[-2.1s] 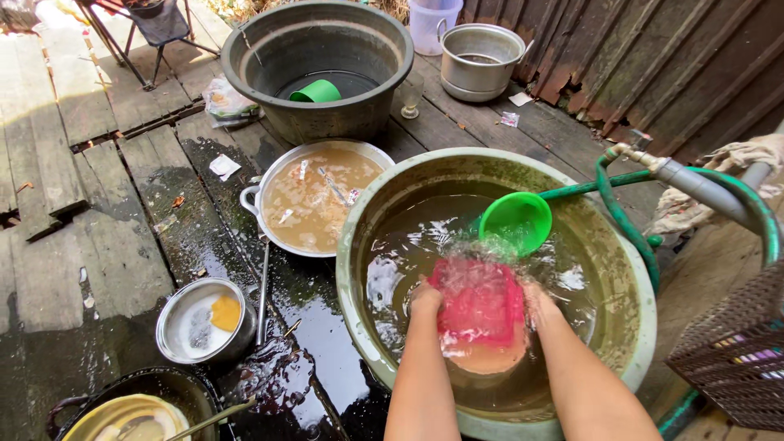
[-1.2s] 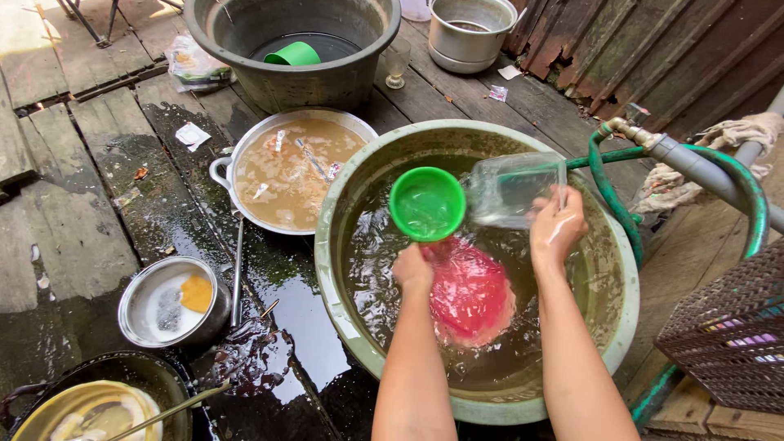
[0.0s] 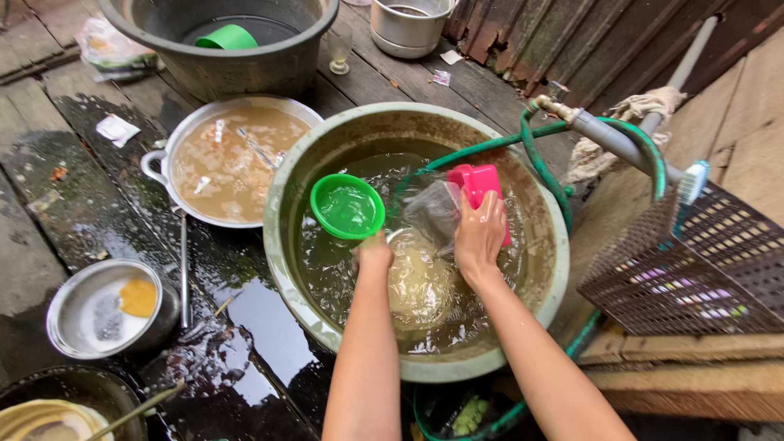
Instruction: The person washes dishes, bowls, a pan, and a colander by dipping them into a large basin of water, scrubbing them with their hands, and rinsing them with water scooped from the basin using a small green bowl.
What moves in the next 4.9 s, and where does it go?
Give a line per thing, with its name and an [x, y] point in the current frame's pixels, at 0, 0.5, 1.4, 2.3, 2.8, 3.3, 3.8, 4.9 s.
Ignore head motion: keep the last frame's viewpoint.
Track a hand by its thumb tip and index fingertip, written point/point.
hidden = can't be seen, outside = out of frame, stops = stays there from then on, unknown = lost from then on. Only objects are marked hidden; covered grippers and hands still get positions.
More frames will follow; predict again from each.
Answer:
pink plastic container: [480, 196] [466, 212] [601, 344] outside outside outside outside outside
clear plastic lid: [435, 214] [444, 238] [524, 396] outside outside outside outside hidden
white scalloped bowl: [416, 279] [379, 262] [403, 294] outside [506, 415] [497, 423] [522, 432] outside
left hand: [384, 252]/[381, 247] [348, 275]/[364, 232] [347, 293]/[386, 270] [622, 436]/[631, 407] [482, 405]/[469, 382] [468, 407]/[444, 391] [496, 398]/[459, 404] [369, 285]/[357, 296]
right hand: [471, 206]/[479, 191] [478, 255]/[479, 245] [537, 381]/[580, 390] outside outside outside outside [434, 290]/[433, 279]

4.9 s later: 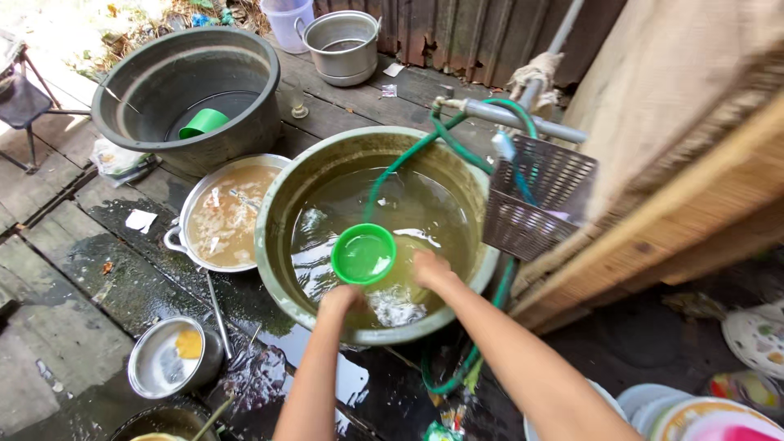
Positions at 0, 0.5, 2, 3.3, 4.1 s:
white ceramic bowl: hidden hidden [398, 189] [368, 207] [438, 309]
left hand: [366, 284]/[360, 296] [375, 275]/[372, 278] [392, 259]/[392, 248] [385, 255]/[371, 234] [377, 306]/[382, 290]
right hand: [420, 272]/[418, 264] [428, 280]/[428, 269] [404, 197]/[405, 196] [411, 220]/[400, 185] [458, 335]/[473, 305]

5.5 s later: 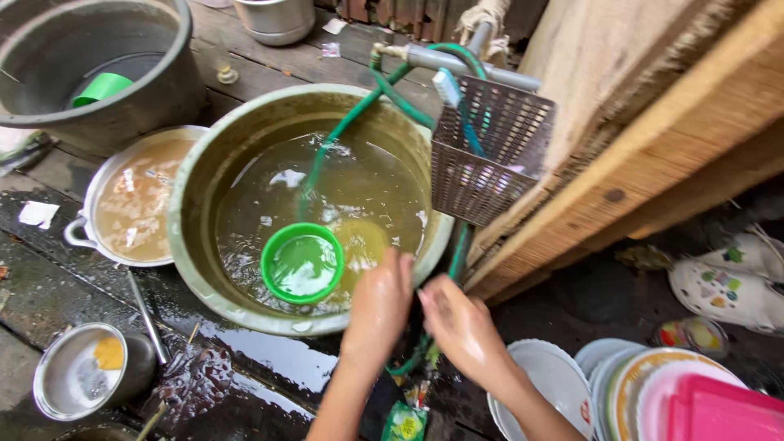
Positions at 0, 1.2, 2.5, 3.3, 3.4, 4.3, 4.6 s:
pale green bowl: [358, 251] [345, 236] [317, 205] [347, 234] [343, 233] [354, 253] [367, 273]
left hand: [408, 266]/[396, 277] [317, 245]/[314, 242] [262, 219]/[267, 208] [300, 224]/[290, 228] [297, 223]/[288, 228] [321, 245]/[311, 235] [334, 262]/[328, 255]
right hand: [426, 301]/[429, 302] [381, 213]/[388, 214] [371, 209]/[371, 207] [363, 221]/[397, 204] [370, 218]/[393, 204] [368, 222]/[383, 220] [382, 259]/[396, 246]

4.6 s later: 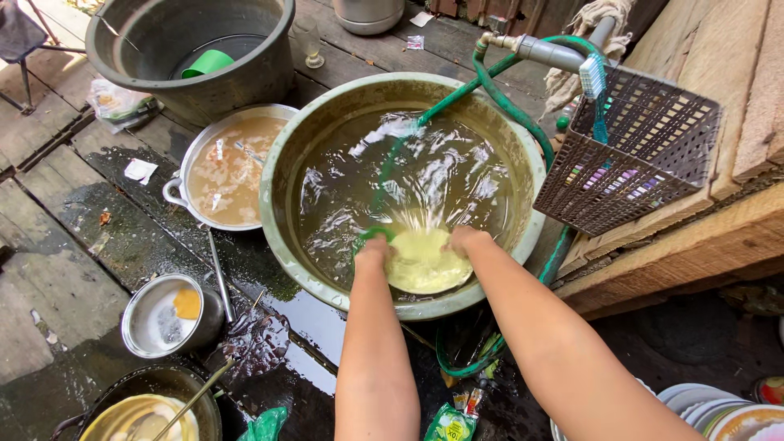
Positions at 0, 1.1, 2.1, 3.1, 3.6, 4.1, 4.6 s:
pale green bowl: [426, 260] [436, 262] [641, 428] [636, 424] [625, 402] stops
left hand: [393, 244]/[387, 236] [354, 247]/[356, 240] [587, 331]/[601, 325] [580, 344]/[567, 344] [440, 371]/[431, 379] [369, 230]/[365, 238] [390, 242]/[390, 239]
right hand: [441, 247]/[457, 237] [480, 288]/[493, 278] outside outside [521, 430]/[514, 430] [393, 205]/[393, 206] [422, 235]/[420, 224]

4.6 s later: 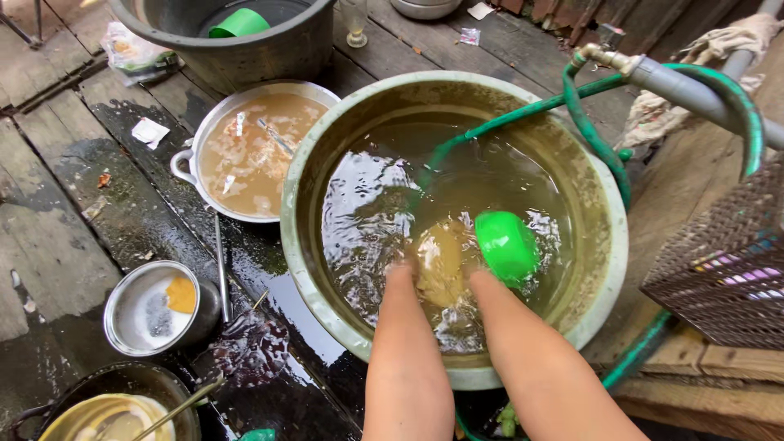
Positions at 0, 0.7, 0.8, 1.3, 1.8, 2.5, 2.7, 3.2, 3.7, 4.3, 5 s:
white scalloped bowl: hidden hidden hidden [469, 159] [442, 176] [445, 210] [451, 210] [437, 170] [462, 310] outside outside
small white bowl: hidden hidden hidden hidden [391, 176] [435, 249] [447, 256] hidden hidden hidden hidden
left hand: [416, 263]/[414, 259] [421, 264]/[421, 257] [423, 260]/[423, 253] [420, 204]/[411, 186] [381, 159]/[378, 158] [400, 192]/[396, 185] [408, 196]/[396, 196] [389, 164]/[387, 151] [443, 262]/[433, 244] outside/[620, 434] outside
right hand: [449, 259]/[447, 246] [457, 244]/[457, 234] [459, 237]/[460, 228] [475, 162]/[470, 158] [462, 176]/[468, 176] [462, 209]/[493, 221] [469, 217]/[486, 230] [481, 177]/[484, 172] [538, 289]/[558, 262] outside outside

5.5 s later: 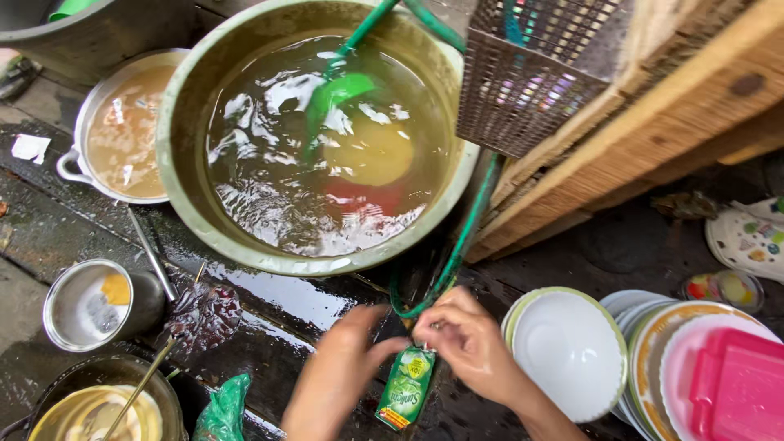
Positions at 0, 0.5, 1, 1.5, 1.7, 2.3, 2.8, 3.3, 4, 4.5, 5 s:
pink plastic container: [741, 390] [741, 390] [741, 390] [741, 390] [741, 390] [741, 390] [741, 390] [741, 390] [687, 358] [686, 349] [719, 363]
clear plastic lid: hidden hidden hidden hidden hidden hidden hidden hidden [726, 369] [731, 344] [781, 357]
white plate with flower print: [368, 147] [368, 147] [377, 158] [379, 162] [372, 153] [315, 86] [283, 153] [292, 172] [609, 273] [584, 265] [611, 311]
small green plastic scoop bowl: [339, 98] [339, 98] [339, 98] [339, 98] [320, 97] [323, 108] stops
left hand: [399, 345]/[380, 307] [278, 234]/[263, 220] [363, 179]/[355, 182] [360, 150]/[336, 144] [341, 140]/[321, 126] [268, 87]/[273, 44] [242, 197]/[258, 138] [235, 236]/[231, 163] [589, 230]/[617, 205] [580, 221]/[572, 205] [616, 271]/[595, 265]
right hand: [432, 338]/[424, 329] [318, 292]/[317, 269] [383, 172]/[393, 151] [392, 139]/[405, 101] [396, 154]/[402, 112] [336, 86]/[346, 61] [354, 210]/[356, 182] [391, 228]/[369, 215] [715, 351]/[701, 301] [752, 325]/[741, 304] [781, 332]/[756, 311]

